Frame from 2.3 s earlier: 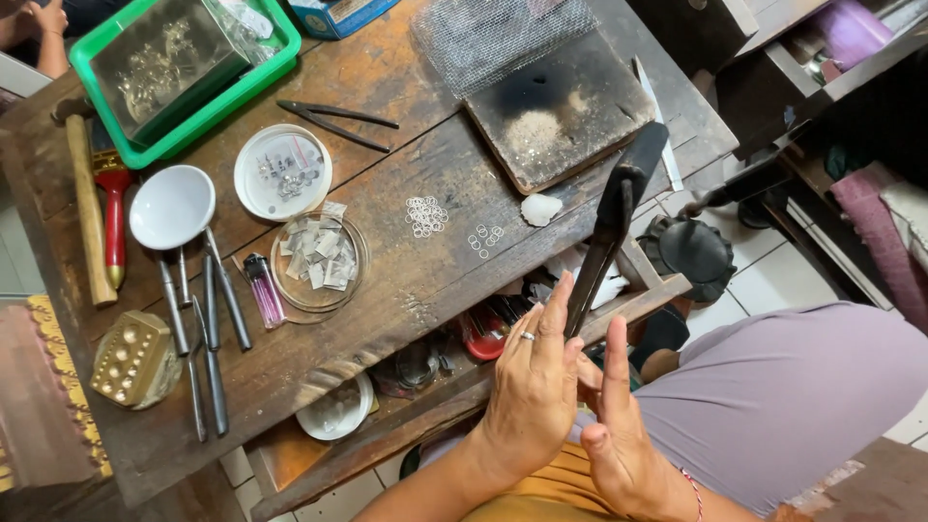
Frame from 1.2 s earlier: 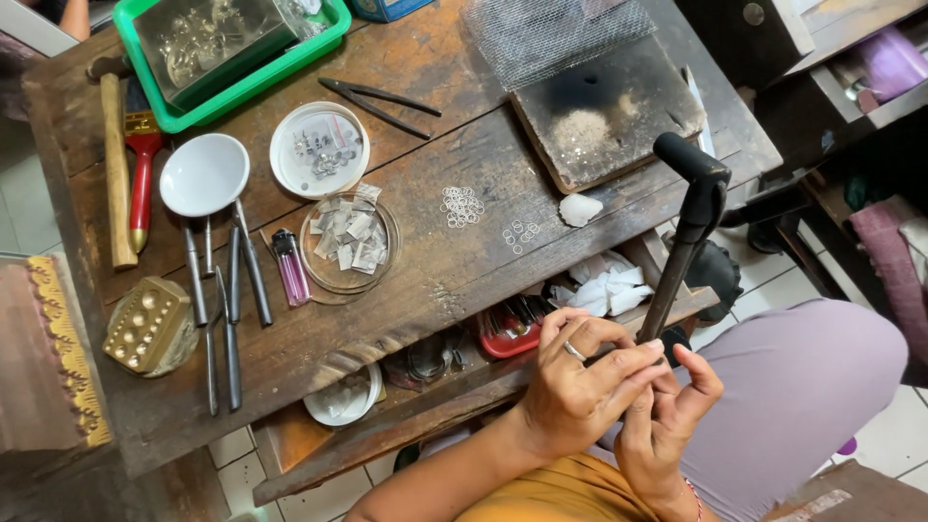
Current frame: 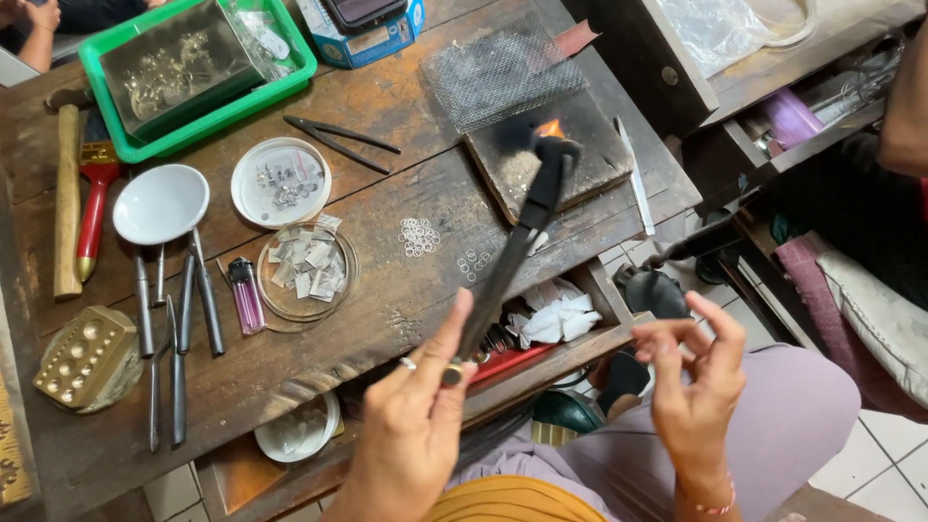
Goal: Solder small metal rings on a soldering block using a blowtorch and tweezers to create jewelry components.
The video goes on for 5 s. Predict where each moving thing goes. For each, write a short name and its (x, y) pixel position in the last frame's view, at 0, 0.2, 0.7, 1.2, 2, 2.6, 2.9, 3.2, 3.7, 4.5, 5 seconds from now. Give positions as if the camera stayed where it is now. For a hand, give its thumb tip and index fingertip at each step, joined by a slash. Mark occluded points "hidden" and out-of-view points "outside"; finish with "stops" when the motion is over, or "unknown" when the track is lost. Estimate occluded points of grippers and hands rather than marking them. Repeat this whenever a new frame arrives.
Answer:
black blowtorch: (515, 249) (443, 234) (476, 227) (461, 223) (463, 215) (469, 221) (461, 228) (450, 234) (451, 239) (464, 245) (473, 243)
long steel tweezers: (635, 175) (635, 175) (634, 174) (690, 144) (528, 228) (532, 225) (609, 167) (631, 168) (613, 216) (647, 185) (635, 183)
left hand: (472, 369)/(458, 300) (401, 350)/(390, 280) (422, 316)/(391, 276) (384, 326)/(369, 299) (382, 330)/(370, 305) (389, 333)/(376, 306) (386, 337)/(367, 305) (384, 334)/(366, 308) (385, 335)/(367, 312) (395, 341)/(378, 316) (398, 340)/(382, 317)
right hand: (663, 333)/(686, 298) (686, 250)/(697, 228) (666, 203)/(665, 193) (730, 162)/(726, 156) (534, 243)/(556, 240) (537, 242)/(556, 239) (612, 178)/(637, 188) (611, 185)/(637, 189) (598, 220)/(611, 227) (626, 202)/(656, 210) (617, 200)/(648, 207)

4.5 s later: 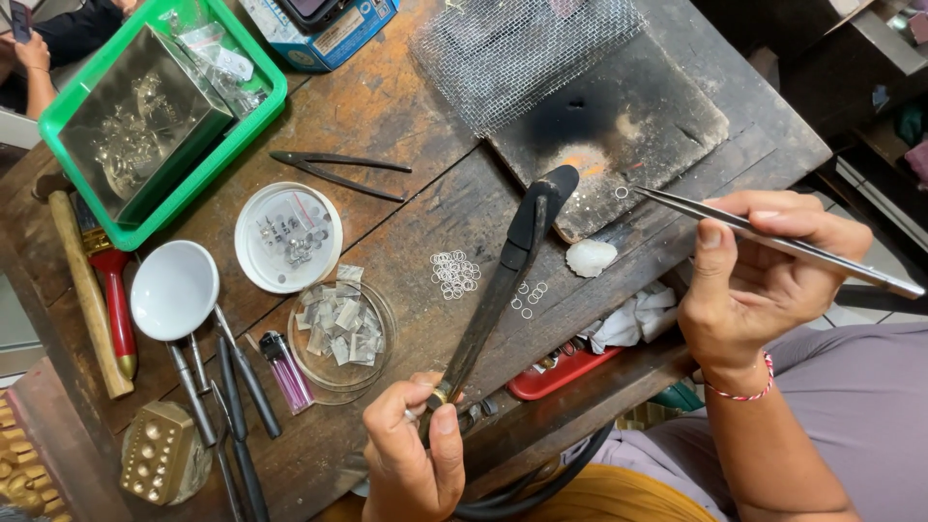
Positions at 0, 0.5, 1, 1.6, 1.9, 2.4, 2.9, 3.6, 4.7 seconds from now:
black blowtorch: (505, 281) (515, 284) (518, 281) (521, 285) (511, 286) (524, 290) (498, 279) (480, 279) (497, 286)
long steel tweezers: (779, 241) (764, 236) (738, 272) (744, 248) (742, 250) (727, 252) (742, 267) (705, 320) (672, 247)
small silver ring: (621, 193) (623, 190) (628, 182) (617, 193) (616, 190) (608, 188) (620, 195) (603, 242) (569, 181)
right hand: (722, 216)/(772, 224) (709, 215)/(758, 222) (696, 221)/(716, 260) (699, 223)/(726, 238) (695, 225)/(725, 234) (679, 227)/(722, 240) (699, 239)/(738, 256) (657, 290)/(696, 311) (636, 221)/(670, 236)

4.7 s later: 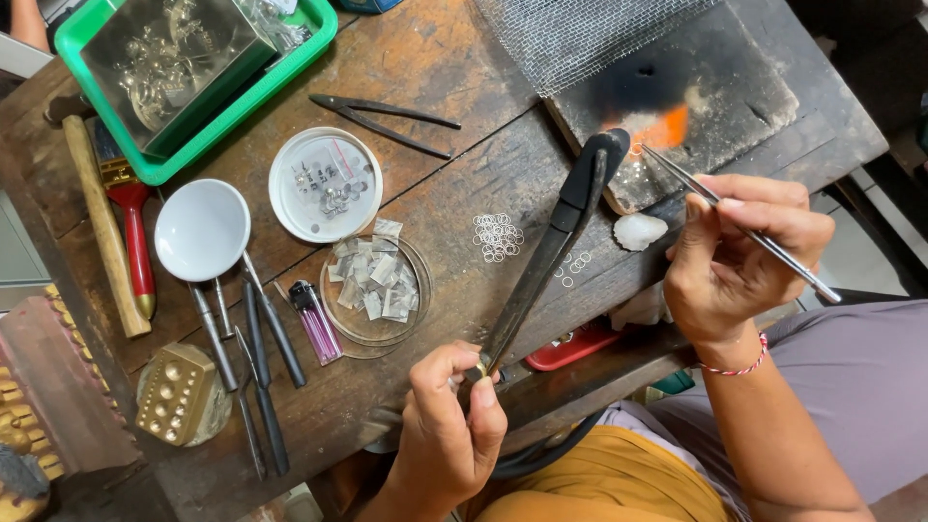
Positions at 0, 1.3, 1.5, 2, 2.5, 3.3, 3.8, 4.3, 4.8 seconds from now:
black blowtorch: (548, 251) (564, 253) (567, 252) (542, 251) (559, 252) (520, 248) (540, 235) (541, 234) (549, 232)
long steel tweezers: (741, 222) (733, 225) (731, 225) (736, 224) (735, 222) (741, 247) (637, 330) (731, 310) (691, 298)
left hand: (482, 392)/(470, 358) (490, 396)/(476, 358) (490, 396)/(479, 359) (477, 399)/(461, 368) (489, 390)/(477, 356) (470, 402)/(451, 374) (473, 389)/(457, 358) stops
right hand: (705, 194)/(741, 211) (696, 196)/(726, 212) (696, 196)/(728, 214) (702, 196)/(733, 214) (701, 195)/(736, 211) (703, 218)/(744, 240) (588, 294)/(613, 315) (676, 281)/(718, 289) (644, 279)/(687, 287)

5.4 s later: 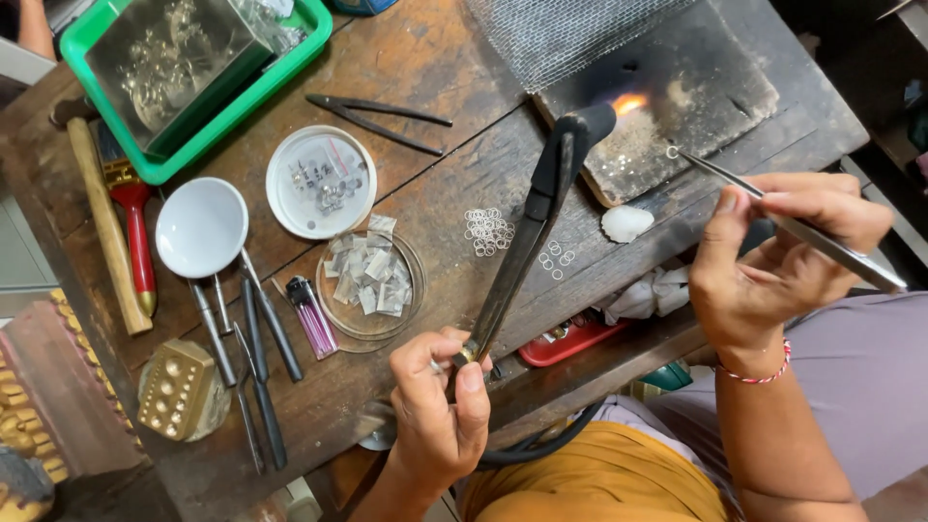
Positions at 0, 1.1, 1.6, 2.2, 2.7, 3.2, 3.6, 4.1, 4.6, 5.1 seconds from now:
black blowtorch: (529, 232) (539, 246) (557, 261) (523, 248) (520, 247) (543, 260) (558, 264) (552, 262) (539, 260) (564, 266)
long steel tweezers: (790, 220) (810, 196) (785, 229) (750, 287) (761, 277) (775, 233) (803, 213) (814, 205) (780, 226) (742, 245)
small silver ring: (671, 152) (667, 153) (680, 149) (651, 208) (652, 201) (668, 156) (666, 156) (667, 156) (659, 157) (652, 159)
left hand: (470, 376)/(453, 346) (482, 378)/(465, 349) (494, 382)/(477, 352) (478, 378)/(459, 349) (477, 382)/(455, 354) (480, 390)/(466, 365) (489, 392)/(476, 359) (486, 390)/(473, 362) (478, 391)/(467, 364) (490, 397)/(480, 366)
right hand: (740, 183)/(771, 199) (753, 173)/(814, 186) (743, 195)/(785, 220) (702, 257)/(747, 275) (711, 247)/(759, 266) (732, 198)/(776, 223) (755, 188)/(816, 207) (771, 181)/(821, 196) (737, 195)/(792, 218) (701, 214)/(749, 236)

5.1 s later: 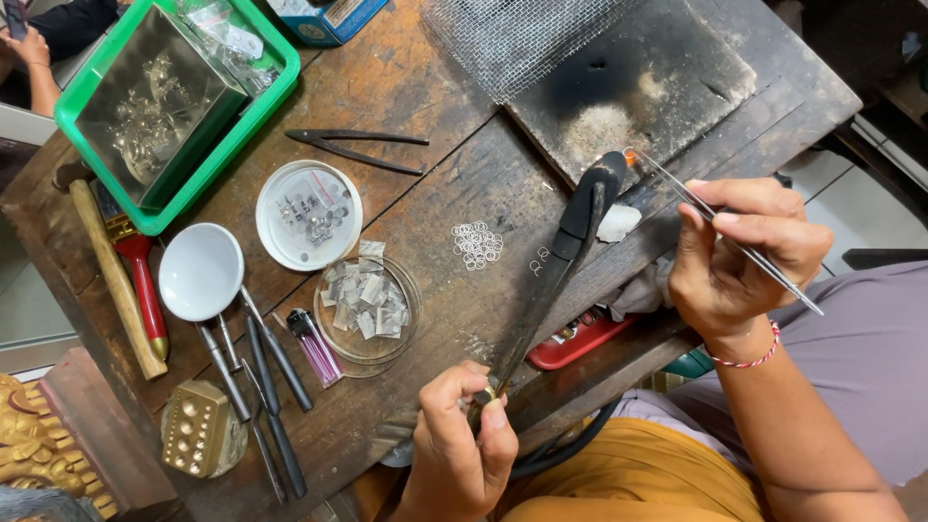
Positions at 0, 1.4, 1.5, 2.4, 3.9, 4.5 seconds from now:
black blowtorch: (554, 273) (554, 272) (555, 271) (554, 271) (479, 251) (500, 245)
long steel tweezers: (732, 235) (725, 233) (725, 233) (726, 234) (584, 307) (682, 290)
left hand: (492, 414)/(479, 382) (494, 412)/(480, 379) (493, 410)/(479, 378) (493, 408)/(479, 377) (451, 405)/(431, 382) (458, 405)/(440, 378)
right hand: (688, 206)/(738, 225) (681, 207)/(728, 225) (681, 207)/(727, 225) (683, 208)/(725, 225) (532, 276)/(543, 279) (630, 275)/(670, 279)

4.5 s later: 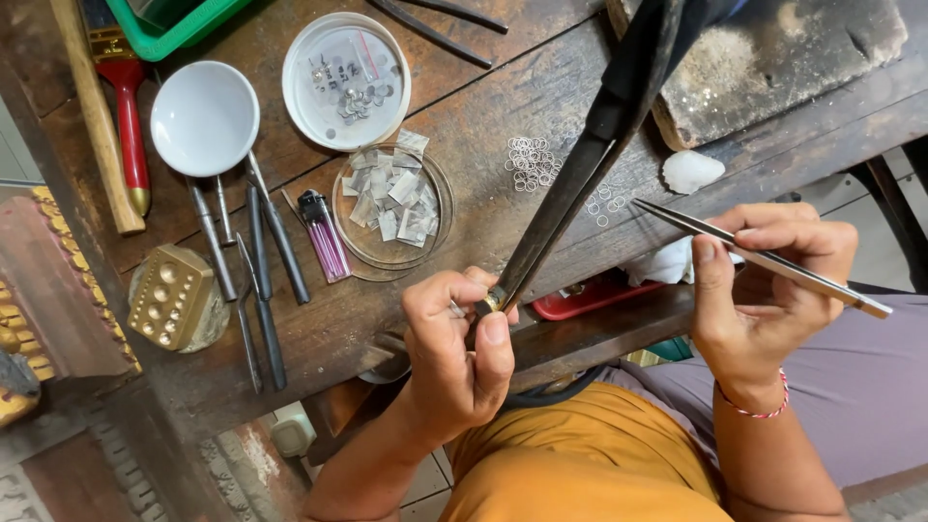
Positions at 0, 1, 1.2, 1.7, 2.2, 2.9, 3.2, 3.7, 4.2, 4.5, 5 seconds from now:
black blowtorch: (587, 160) (575, 172) (575, 170) (598, 197) (596, 196) (612, 207) (546, 172) (566, 184) (568, 186) (579, 191) (601, 196)
long steel tweezers: (761, 257) (917, 178) (917, 146) outside (896, 170) (888, 179) (885, 244) (835, 254) (867, 239) (868, 202) (837, 194)
small silver ring: hidden (766, 93) (769, 73) (771, 74) (768, 77) (769, 80) (767, 136) (731, 155) (746, 143) (758, 89) (735, 87)
left hand: (494, 325)/(477, 295) (500, 330)/(481, 295) (502, 324)/(483, 290) (517, 328)/(503, 295) (511, 330)/(499, 301) (523, 337)/(510, 302) (492, 322)/(478, 296) (504, 335)/(485, 306) (501, 339)/(483, 306) (505, 334)/(489, 298) (509, 337)/(499, 302)
right hand: (706, 231)/(751, 242) (855, 130)/(911, 155) (855, 107)/(914, 125) (898, 132)/outside (855, 134)/(924, 159) (847, 141)/(896, 170) (843, 208)/(891, 236) (789, 216)/(838, 241) (822, 207)/(872, 232) (821, 160)/(872, 192) (794, 153)/(840, 181)

